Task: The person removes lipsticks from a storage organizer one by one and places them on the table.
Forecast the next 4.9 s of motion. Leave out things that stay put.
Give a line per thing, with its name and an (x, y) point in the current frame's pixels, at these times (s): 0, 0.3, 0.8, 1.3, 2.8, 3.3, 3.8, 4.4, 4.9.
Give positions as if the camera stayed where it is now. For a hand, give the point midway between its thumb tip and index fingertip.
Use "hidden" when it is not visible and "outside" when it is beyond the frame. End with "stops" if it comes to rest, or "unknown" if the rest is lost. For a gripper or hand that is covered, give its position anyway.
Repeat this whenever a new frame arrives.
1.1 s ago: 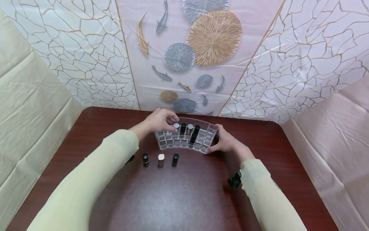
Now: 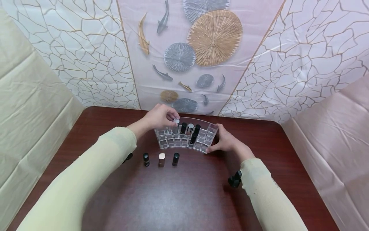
silver lipstick with flat white top: (176, 125) (177, 125) (181, 132) (185, 142) (188, 160) stops
left hand: (182, 123) (183, 123) (187, 129) (192, 141) (194, 157) (193, 158) (195, 155) (192, 139) (188, 130)

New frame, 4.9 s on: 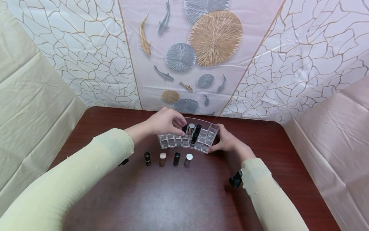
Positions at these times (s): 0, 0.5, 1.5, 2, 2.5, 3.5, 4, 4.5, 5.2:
left hand: (189, 130) (189, 127) (171, 121) (163, 124) (161, 126) (165, 128) (165, 130) stops

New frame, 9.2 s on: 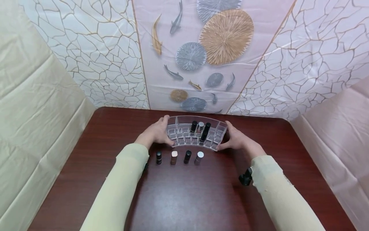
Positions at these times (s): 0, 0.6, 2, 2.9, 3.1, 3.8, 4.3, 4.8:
right hand: (224, 133) (225, 133) (225, 133) (221, 122) (214, 118) (198, 119) (197, 120) (196, 122)

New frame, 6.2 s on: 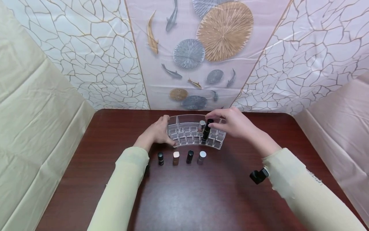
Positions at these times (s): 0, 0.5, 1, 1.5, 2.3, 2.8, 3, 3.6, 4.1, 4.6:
black lipstick: (208, 126) (215, 135) (218, 147) (215, 155) (213, 159) stops
right hand: (211, 121) (218, 130) (221, 142) (217, 151) (216, 154) (216, 151) (217, 146) (212, 126) (207, 120) (205, 120)

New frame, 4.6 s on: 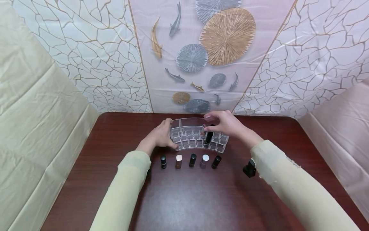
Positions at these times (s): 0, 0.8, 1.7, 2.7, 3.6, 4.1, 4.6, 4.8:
shiny silver and pink lipstick: (204, 130) (204, 130) (204, 129) (207, 125) (224, 134) (234, 146) (231, 156) (230, 159)
right hand: (208, 124) (208, 124) (207, 126) (209, 119) (227, 129) (238, 141) (235, 150) (234, 153)

